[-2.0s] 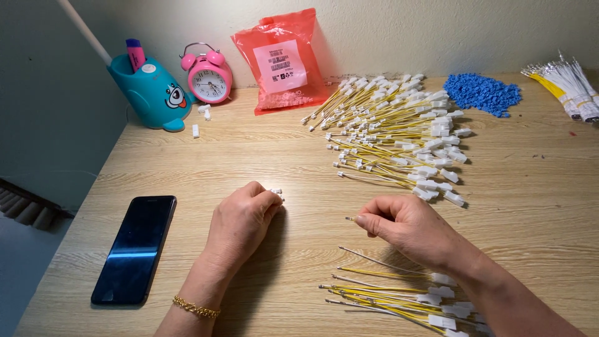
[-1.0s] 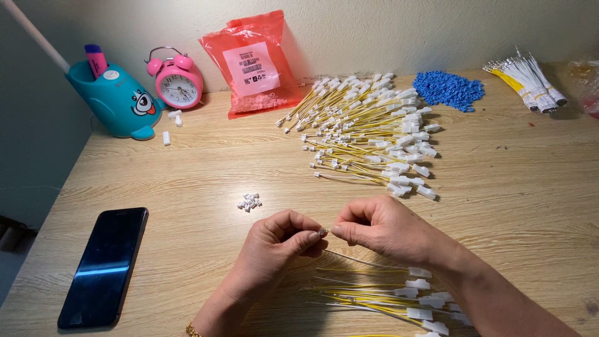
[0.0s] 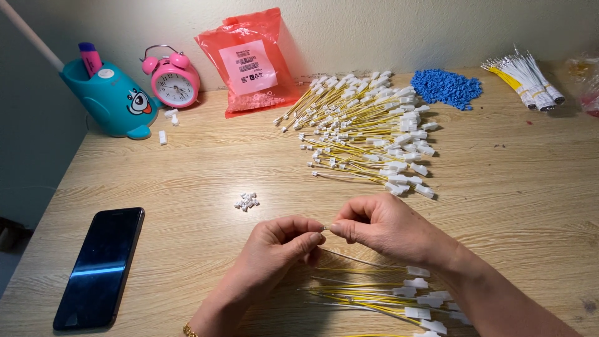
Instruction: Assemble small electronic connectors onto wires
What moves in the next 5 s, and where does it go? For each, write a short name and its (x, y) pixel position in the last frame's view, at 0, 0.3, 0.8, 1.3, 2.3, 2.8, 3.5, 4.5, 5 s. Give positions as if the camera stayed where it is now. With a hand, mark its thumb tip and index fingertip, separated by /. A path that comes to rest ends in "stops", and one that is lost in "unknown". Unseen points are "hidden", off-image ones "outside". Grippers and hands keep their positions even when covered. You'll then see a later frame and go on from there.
yellow and white wire pair with plug: (328, 227) (327, 228) (327, 226) (327, 227) (327, 227) (325, 230) (357, 196) stops
yellow and white wire pair with plug: (373, 265) (373, 265) (373, 265) (373, 265) (373, 265) (373, 265) (373, 265) (387, 271) (373, 242)
small white connector housing: hidden hidden hidden (319, 229) (321, 229) (322, 231) (320, 193) stops
left hand: (321, 237)/(323, 234) (324, 235)/(329, 235) (325, 234)/(328, 236) (314, 231)/(317, 222) (318, 231)/(316, 219) (320, 233)/(317, 222) (315, 220)/(314, 203) (388, 257)/(365, 272) (324, 235)/(319, 252)
right hand: (331, 227)/(340, 237) (331, 229)/(339, 241) (331, 226)/(338, 237) (331, 228)/(340, 238) (331, 228)/(338, 239) (329, 230)/(334, 238) (382, 214)/(375, 215) (402, 262)/(400, 250) (426, 239)/(425, 237)

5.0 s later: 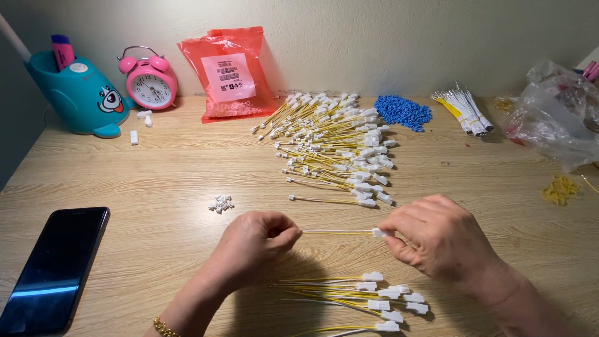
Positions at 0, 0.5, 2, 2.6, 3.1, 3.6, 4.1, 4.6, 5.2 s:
yellow and white wire pair with plug: (342, 231) (314, 224) (301, 217) stops
left hand: (295, 233)/(291, 249) (291, 229)/(288, 244) (296, 230)/(297, 233) (295, 227)/(296, 234) (292, 225)/(296, 232) (291, 227)/(295, 224) (294, 230)/(298, 233) stops
right hand: (385, 234)/(385, 233) (323, 232)/(317, 220) (309, 222)/(312, 229) (308, 225)/(314, 235) (305, 225)/(306, 232) (308, 225)/(308, 234) stops

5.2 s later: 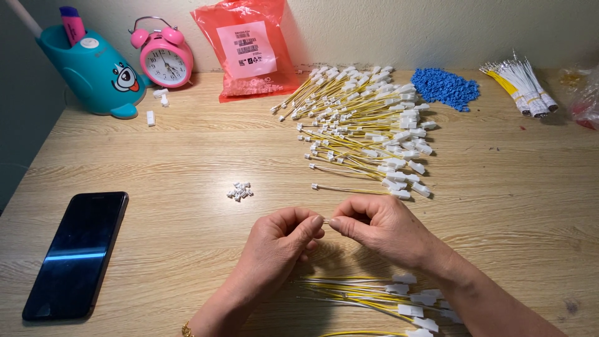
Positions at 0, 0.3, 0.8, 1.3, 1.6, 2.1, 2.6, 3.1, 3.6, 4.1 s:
yellow and white wire pair with plug: (328, 221) (327, 222) (329, 212) (329, 213) (327, 212) (328, 217) (328, 218) (326, 217) (324, 220) (359, 222)
left hand: (320, 219)/(322, 229) (320, 221)/(319, 231) (264, 193)/(264, 183) (244, 192)/(246, 193) (256, 191)/(256, 194) (318, 220)/(323, 219) (320, 217)/(321, 223) (312, 215)/(315, 207) (308, 213)/(313, 215) (310, 216)/(315, 221)

